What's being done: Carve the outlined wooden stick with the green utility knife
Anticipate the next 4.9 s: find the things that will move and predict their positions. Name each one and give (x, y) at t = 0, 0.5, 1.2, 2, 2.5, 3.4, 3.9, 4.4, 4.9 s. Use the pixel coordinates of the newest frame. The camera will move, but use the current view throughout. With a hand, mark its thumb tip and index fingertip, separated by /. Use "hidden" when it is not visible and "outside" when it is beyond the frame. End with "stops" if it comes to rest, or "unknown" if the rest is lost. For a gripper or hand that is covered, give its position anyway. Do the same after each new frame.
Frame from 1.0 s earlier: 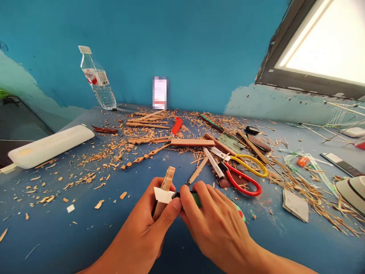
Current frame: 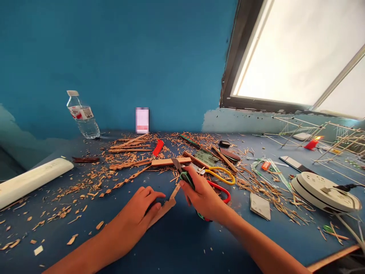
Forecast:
outlined wooden stick: (159, 215) (152, 230) (149, 229) (137, 218) (135, 220) stops
green utility knife: (189, 183) (184, 210) (181, 231) (179, 191) (165, 207) (169, 228) (181, 221) (164, 211) (165, 211)
left hand: (161, 199)/(166, 198) (146, 228)/(157, 228) (145, 232)/(150, 230) (135, 221)/(142, 212) (135, 220)/(135, 230) (135, 218)/(134, 229) (135, 218)/(133, 230) (135, 220)/(134, 230) (137, 220)/(135, 228)
right hand: (181, 182)/(178, 178) (185, 209)/(175, 197) (184, 234)/(170, 215) (175, 189)/(172, 185) (173, 214)/(165, 204) (161, 213)/(161, 209) (166, 204)/(166, 205) (164, 212)/(163, 208) (165, 212)/(163, 205)

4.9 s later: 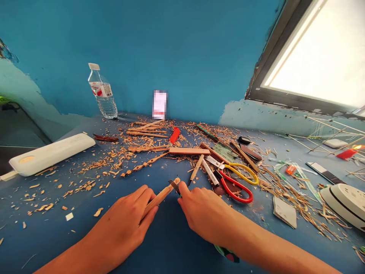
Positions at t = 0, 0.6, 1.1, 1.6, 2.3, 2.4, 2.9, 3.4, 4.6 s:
outlined wooden stick: (153, 203) (157, 201) (156, 202) (173, 170) (178, 199) (176, 197) (177, 204) (172, 189) (169, 198)
green utility knife: (184, 198) (204, 238) (213, 223) (211, 189) (199, 215) (198, 216) (195, 222) (190, 201) (201, 203)
left hand: (157, 202)/(154, 209) (157, 203)/(155, 213) (155, 203)/(154, 212) (176, 174)/(176, 180) (178, 205)/(181, 197) (178, 203)/(175, 193) (205, 223)/(193, 209) (187, 200)/(180, 195) (184, 203)/(178, 194)
right hand: (184, 199)/(180, 191) (179, 201)/(175, 184) (181, 185)/(179, 196) (197, 187)/(195, 184) (189, 220)/(187, 210) (188, 222)/(186, 212) (186, 226)/(189, 229) (186, 200)/(185, 196) (190, 210)/(185, 193)

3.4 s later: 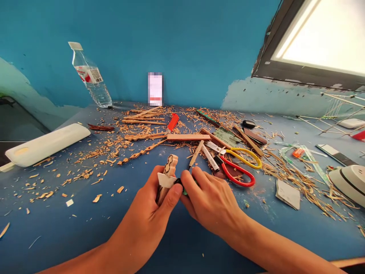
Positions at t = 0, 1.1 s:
outlined wooden stick: (167, 177) (163, 185)
green utility knife: (185, 188) (196, 189)
right hand: (180, 187)/(181, 183) (183, 196)/(179, 180)

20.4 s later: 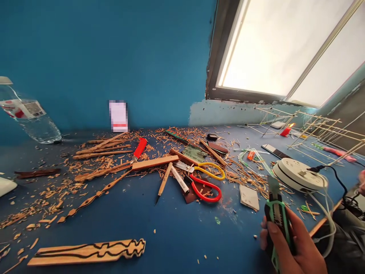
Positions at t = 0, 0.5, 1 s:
green utility knife: (278, 222) (290, 223) (185, 164)
right hand: (265, 219)/(268, 208) (268, 216)/(273, 225) (182, 174)/(185, 167)

